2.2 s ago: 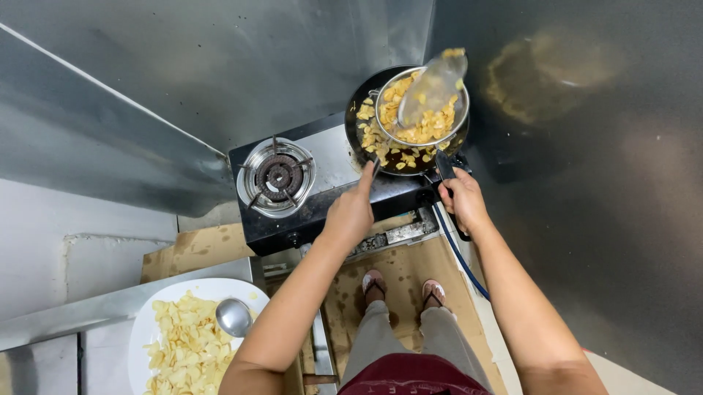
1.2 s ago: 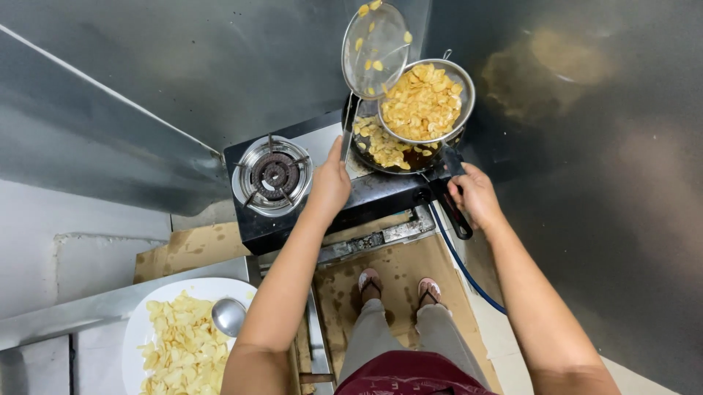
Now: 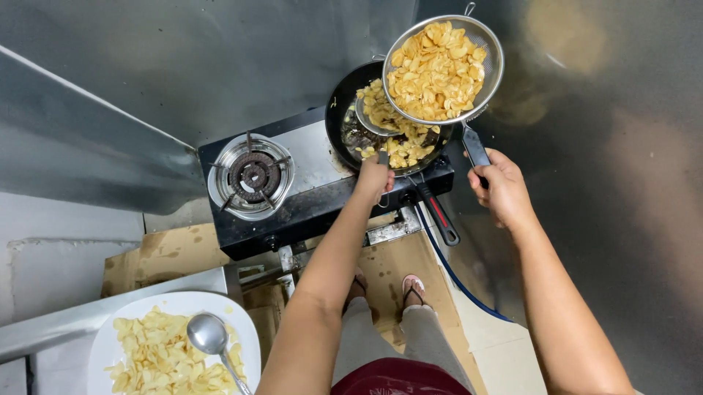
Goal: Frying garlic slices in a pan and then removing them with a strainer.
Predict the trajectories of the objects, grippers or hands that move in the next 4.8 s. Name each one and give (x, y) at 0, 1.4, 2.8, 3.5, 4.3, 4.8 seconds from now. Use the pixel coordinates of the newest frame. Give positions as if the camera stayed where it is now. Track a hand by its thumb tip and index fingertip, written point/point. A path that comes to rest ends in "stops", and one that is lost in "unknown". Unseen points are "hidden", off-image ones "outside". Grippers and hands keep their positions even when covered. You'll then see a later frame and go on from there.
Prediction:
flat wire mesh skimmer: (380, 110) (368, 70) (351, 116) (396, 119) (355, 103) (404, 96)
metal strainer with black handle: (443, 71) (417, 106) (433, 84) (455, 72) (444, 119) (418, 112)
golden fried garlic slices: (437, 72) (413, 106) (429, 85) (449, 74) (440, 122) (417, 121)
left hand: (383, 169)/(384, 159) (343, 193)/(339, 161) (316, 156)/(316, 168) (372, 167)/(370, 157) (335, 181)/(334, 167) (352, 200)/(357, 170)
right hand: (477, 167)/(466, 152) (442, 181)/(432, 180) (465, 166)/(456, 156) (489, 167)/(479, 153) (474, 199)/(465, 192) (440, 186)/(431, 188)

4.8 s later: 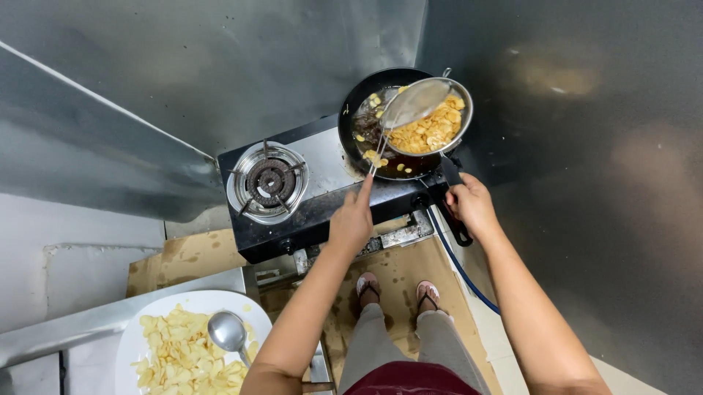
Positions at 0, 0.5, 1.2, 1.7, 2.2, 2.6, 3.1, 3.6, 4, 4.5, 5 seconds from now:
flat wire mesh skimmer: (415, 103) (416, 80) (430, 83) (367, 52) (364, 86) (367, 119) (406, 121) (413, 123) (370, 100) (382, 145) (422, 136)
metal strainer with black handle: (429, 118) (421, 119) (417, 121) (429, 100) (448, 71) (447, 76) (463, 71) (462, 74) (453, 78) (461, 79) (471, 78)
golden fried garlic slices: (428, 127) (420, 124) (412, 126) (427, 100) (444, 72) (444, 76) (459, 72) (458, 75) (449, 78) (457, 79) (466, 78)
left hand: (365, 205)/(370, 175) (364, 194)/(369, 168) (373, 193)/(382, 169) (347, 170)/(344, 144) (333, 157)/(334, 135) (346, 174)/(349, 165) (378, 170)/(379, 160) (388, 174)/(387, 164) (332, 164)/(336, 149) (339, 186)/(344, 179) (387, 188)/(387, 180)
right hand: (452, 191)/(443, 193) (445, 187)/(437, 181) (445, 185)/(437, 174) (460, 177)/(459, 162) (485, 160)/(475, 147) (486, 164)/(475, 151) (504, 169)/(492, 154) (503, 171)/(491, 155) (495, 170)/(483, 156) (502, 172)/(489, 157) (512, 174)/(499, 159)

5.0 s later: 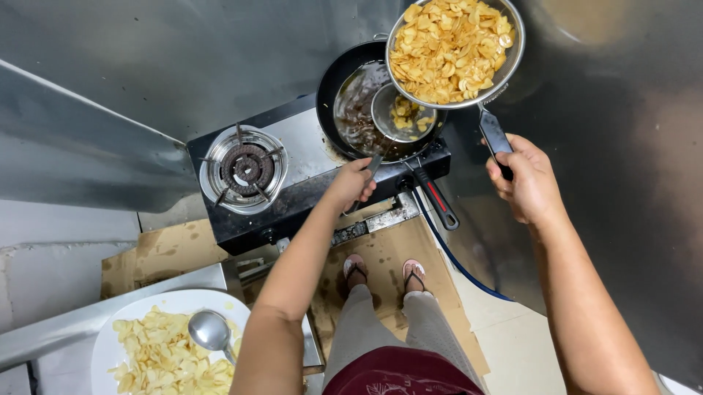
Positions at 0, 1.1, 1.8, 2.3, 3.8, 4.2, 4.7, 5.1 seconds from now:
flat wire mesh skimmer: (403, 114) (386, 105) (383, 113) (389, 110) (383, 86) (367, 112) (401, 117) (379, 99)
metal strainer with black handle: (455, 50) (433, 52) (434, 56) (431, 54) (436, 42) (433, 46) (444, 49) (445, 55)
golden fried garlic slices: (450, 50) (429, 52) (429, 57) (426, 54) (431, 42) (428, 47) (439, 49) (441, 55)
left hand: (369, 171)/(368, 162) (352, 169)/(353, 153) (341, 173)/(346, 160) (334, 166)/(344, 151) (343, 146)/(353, 132) (321, 167)/(327, 157) (368, 175)/(368, 167) (352, 178)/(352, 164)
right hand: (498, 156)/(485, 139) (477, 153)/(463, 139) (474, 157)/(460, 143) (467, 151)/(455, 138) (473, 143)/(459, 130) (469, 146)/(459, 131) (482, 152)/(470, 135) (481, 161)/(470, 146)

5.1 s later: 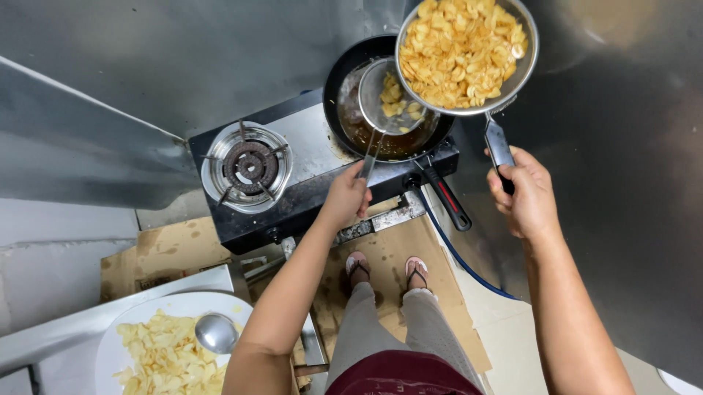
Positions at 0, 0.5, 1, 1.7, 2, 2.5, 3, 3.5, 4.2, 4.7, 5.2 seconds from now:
flat wire mesh skimmer: (391, 99) (361, 28) (430, 71) (418, 43) (384, 35) (427, 43) (448, 86) (383, 20) (300, 90) (308, 109) (311, 104)
metal strainer with black handle: (466, 54) (442, 86) (414, 92) (422, 86) (419, 82) (428, 76) (431, 63) (440, 31) (425, 24) (402, 68) (432, 9)
golden fried garlic slices: (461, 54) (440, 86) (401, 113) (423, 94) (416, 82) (432, 81) (419, 48) (437, 32) (423, 24) (400, 69) (423, 10)
left hand: (363, 181)/(362, 165) (336, 179)/(331, 146) (361, 196)/(372, 172) (351, 185)/(355, 156) (339, 180)/(336, 151) (343, 196)/(350, 164) (353, 211)/(365, 179) (335, 194)/(340, 157) (324, 200)/(314, 180) (330, 216)/(320, 195) (333, 220)/(323, 197)
right hand: (502, 165)/(489, 149) (469, 176)/(460, 164) (448, 175)/(440, 161) (449, 177)/(440, 163) (449, 176)/(439, 163) (452, 172)/(443, 158) (461, 163)/(450, 149) (471, 138)/(457, 123) (452, 131)/(441, 121) (427, 153)/(418, 147) (459, 128)/(446, 110)

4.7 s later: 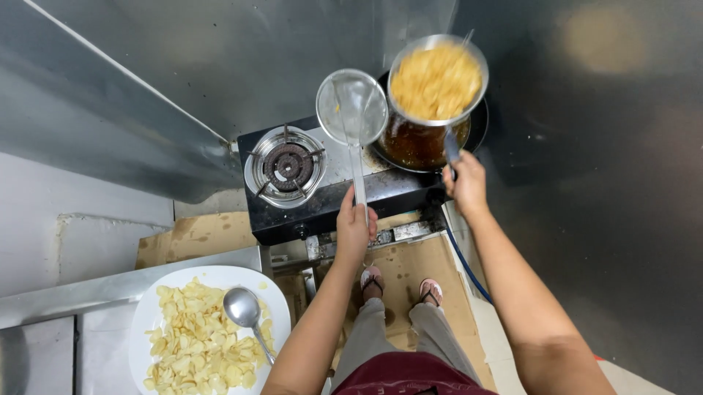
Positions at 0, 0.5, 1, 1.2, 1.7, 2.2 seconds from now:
flat wire mesh skimmer: (351, 108) (356, 102) (351, 121) (352, 114) (352, 134) (357, 126)
metal strainer with black handle: (438, 81) (470, 28) (447, 71) (473, 26) (430, 108) (467, 31)
golden fried garlic slices: (436, 82) (462, 28) (445, 72) (466, 26) (430, 108) (464, 30)
left hand: (360, 205)/(352, 186) (362, 207)/(355, 187) (358, 219)/(351, 201) (360, 218)/(353, 198) (360, 228)/(351, 209) (364, 225)/(357, 206)
right hand: (453, 159)/(446, 153) (485, 131)/(475, 116) (467, 154)/(457, 151) (493, 124)/(483, 110) (451, 173)/(444, 166) (471, 149)/(462, 135)

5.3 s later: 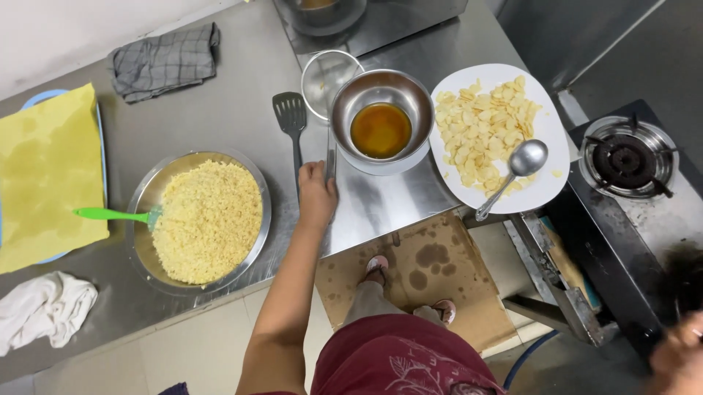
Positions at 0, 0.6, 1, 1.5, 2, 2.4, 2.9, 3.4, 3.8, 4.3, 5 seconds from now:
metal strainer with black handle: hidden (393, 101) (383, 109) stops
metal serving spoon: (525, 161) (525, 161) (525, 161) (530, 160) (531, 148) (383, 94) (383, 110) (367, 97) (370, 116) (367, 85) (361, 90)
left hand: (330, 179)/(322, 161) (387, 241)/(400, 231) (388, 247)/(399, 238) (504, 205)/(502, 198) (507, 184)/(505, 182) (360, 138)/(364, 124) (349, 135)/(360, 124) (332, 128)/(344, 118) (335, 136)/(349, 126) (343, 111)/(353, 101) (339, 100)/(353, 95)
right hand: (700, 301)/(681, 330) (426, 187)/(422, 179) (414, 184)/(403, 179) (441, 236)/(442, 237) (467, 244)/(458, 239) (425, 194)/(425, 183) (405, 189)/(399, 186) stops

